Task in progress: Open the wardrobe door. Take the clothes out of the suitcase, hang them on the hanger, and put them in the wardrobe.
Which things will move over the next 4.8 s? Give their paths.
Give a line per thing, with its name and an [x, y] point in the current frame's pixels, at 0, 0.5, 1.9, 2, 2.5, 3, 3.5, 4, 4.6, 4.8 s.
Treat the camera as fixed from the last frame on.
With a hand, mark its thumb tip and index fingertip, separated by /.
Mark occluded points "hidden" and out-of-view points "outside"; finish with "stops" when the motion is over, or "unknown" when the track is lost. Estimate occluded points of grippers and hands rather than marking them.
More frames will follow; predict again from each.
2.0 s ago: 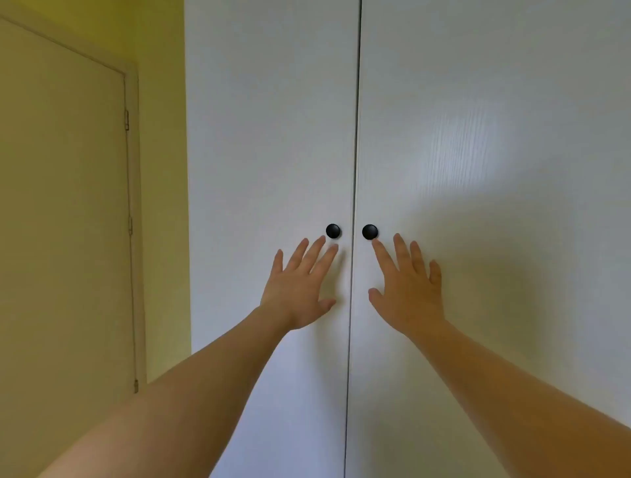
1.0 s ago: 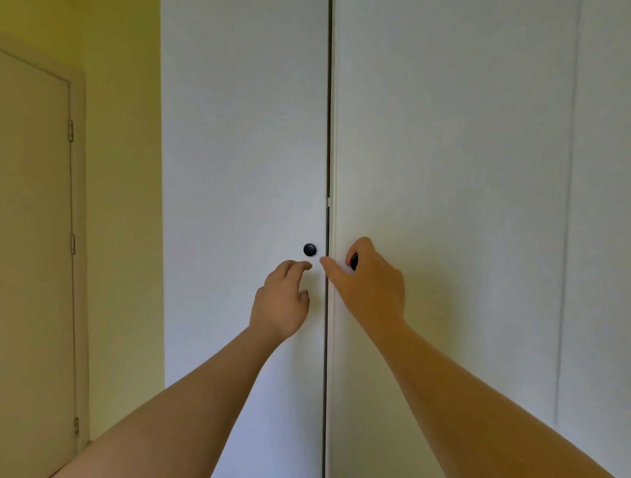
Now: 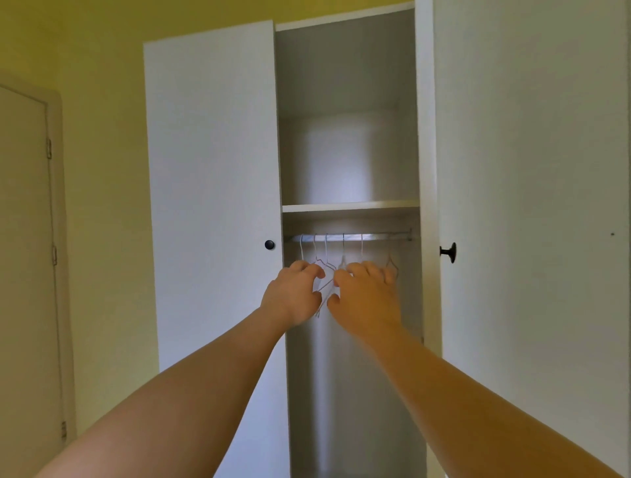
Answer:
white wardrobe door with knob on its right edge: [216, 251] [216, 251] [201, 258] [188, 264] [132, 277] [79, 283] [70, 281] stops
left hand: [321, 287]/[323, 266] [285, 290]/[295, 273] [229, 304]/[230, 307] [207, 310]/[213, 308] [121, 323]/[107, 268] [2, 335]/outside outside outside outside outside
right hand: [332, 286]/[332, 268] [316, 291]/[320, 282] [265, 311]/[267, 310] [253, 321]/[254, 320] [174, 346]/[173, 343] [69, 363]/[72, 361] outside outside outside outside

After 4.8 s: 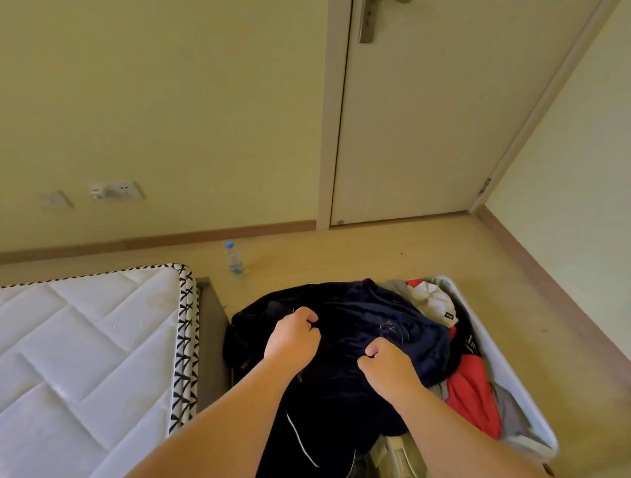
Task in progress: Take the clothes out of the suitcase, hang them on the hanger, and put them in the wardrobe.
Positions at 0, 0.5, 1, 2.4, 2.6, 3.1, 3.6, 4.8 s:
navy velvet top with embroidered pocket: [350, 330] [350, 330] [347, 338] [370, 355] [433, 365] hidden hidden hidden
left hand: [311, 324]/[313, 312] [334, 382]/[331, 366] [340, 373]/[344, 371] [436, 161]/[431, 181] unknown
right hand: [363, 357]/[365, 353] [368, 396]/[372, 395] [375, 378]/[377, 388] [518, 166]/[470, 196] outside unknown

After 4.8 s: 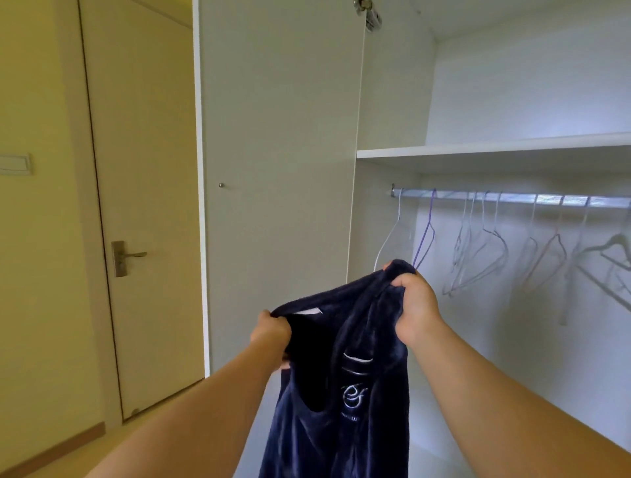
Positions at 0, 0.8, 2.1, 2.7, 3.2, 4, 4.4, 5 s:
navy velvet top with embroidered pocket: [343, 384] [378, 348] [372, 284] [393, 317] [426, 363] [456, 366] [421, 360] [403, 355]
white wire hanger: [390, 237] [390, 237] [395, 233] [417, 242] [451, 271] [476, 269] [483, 271] [513, 299]
left hand: [280, 319]/[282, 321] [354, 258]/[356, 262] [371, 232]/[369, 234] [387, 240]/[379, 240] [409, 253]/[395, 219] [459, 257]/[458, 246] [409, 246]/[399, 255] [398, 240]/[392, 240]
right hand: [387, 287]/[380, 270] [396, 273]/[391, 269] [391, 235]/[387, 234] [432, 258]/[434, 262] [537, 287]/[553, 312] [470, 247]/[467, 257] [519, 251]/[513, 270] [550, 284]/[571, 303]

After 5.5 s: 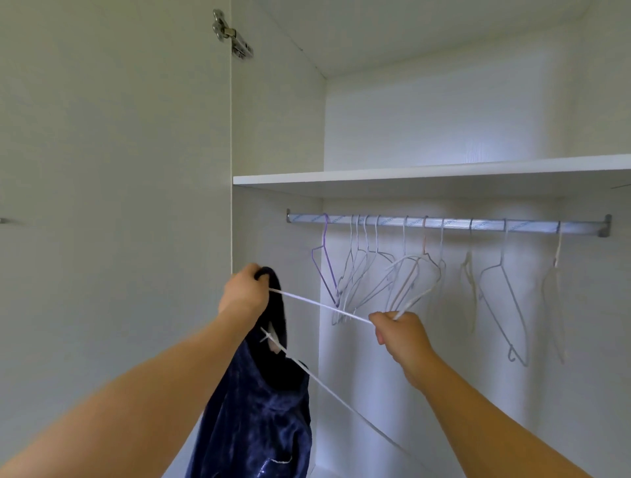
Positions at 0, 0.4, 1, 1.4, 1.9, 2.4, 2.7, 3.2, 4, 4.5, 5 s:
navy velvet top with embroidered pocket: [254, 409] [277, 400] [309, 402] [303, 395] [261, 378] [245, 394] [274, 400] [287, 396] [283, 400] [288, 404] [301, 412]
white wire hanger: [350, 340] [331, 331] [348, 317] [330, 263] [277, 254] [248, 295] [276, 300] [295, 297] [258, 302] [272, 302] [306, 309]
left hand: [260, 272]/[261, 272] [327, 297]/[330, 294] [340, 289]/[332, 284] [313, 246]/[306, 248] [251, 225]/[242, 241] [234, 273]/[204, 287] [269, 283]/[251, 295] [282, 281]/[258, 298] [255, 277]/[251, 298] [268, 273]/[269, 288] [270, 297]/[251, 319]
right hand: [376, 319]/[383, 338] [336, 313]/[332, 331] [360, 276]/[361, 274] [318, 340]/[316, 337] [368, 372]/[374, 366] [372, 317]/[364, 317] [333, 311]/[319, 302] [339, 308]/[350, 312] [371, 312]/[362, 306] [368, 317]/[367, 317] [346, 302]/[349, 313]

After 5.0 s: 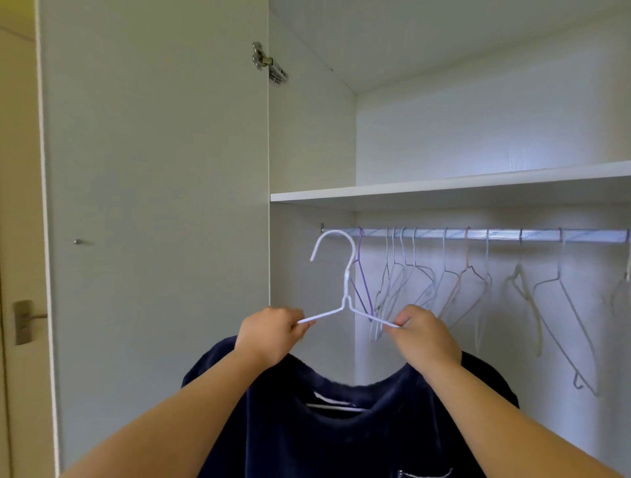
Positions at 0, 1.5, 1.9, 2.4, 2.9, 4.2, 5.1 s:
navy velvet top with embroidered pocket: [345, 434] [349, 369] [337, 322] [340, 325] [325, 339] [284, 425] [284, 425]
white wire hanger: [347, 325] [329, 287] [328, 248] [328, 261] [324, 261] hidden hidden
left hand: [310, 313]/[292, 334] [301, 288]/[305, 289] [309, 255]/[312, 257] [309, 264]/[315, 261] [308, 270]/[308, 271] outside outside
right hand: [388, 319]/[392, 330] [329, 295]/[325, 295] [324, 254]/[323, 250] [325, 271]/[320, 266] [324, 268]/[322, 270] outside outside

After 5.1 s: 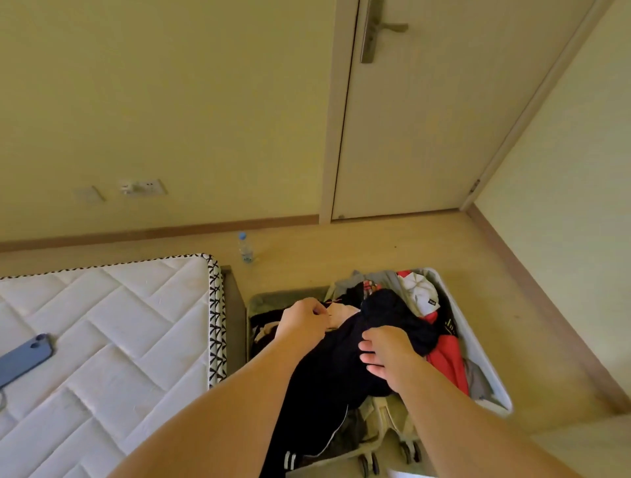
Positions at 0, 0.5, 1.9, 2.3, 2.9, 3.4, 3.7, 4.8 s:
navy tracksuit garment with white stripes: [335, 370] [335, 370] [323, 345] [336, 347] [394, 358] outside outside hidden
left hand: [319, 310]/[328, 315] [318, 335]/[323, 339] [335, 267]/[343, 272] unknown
right hand: [365, 337]/[353, 336] [363, 358]/[363, 355] [347, 293]/[339, 289] unknown

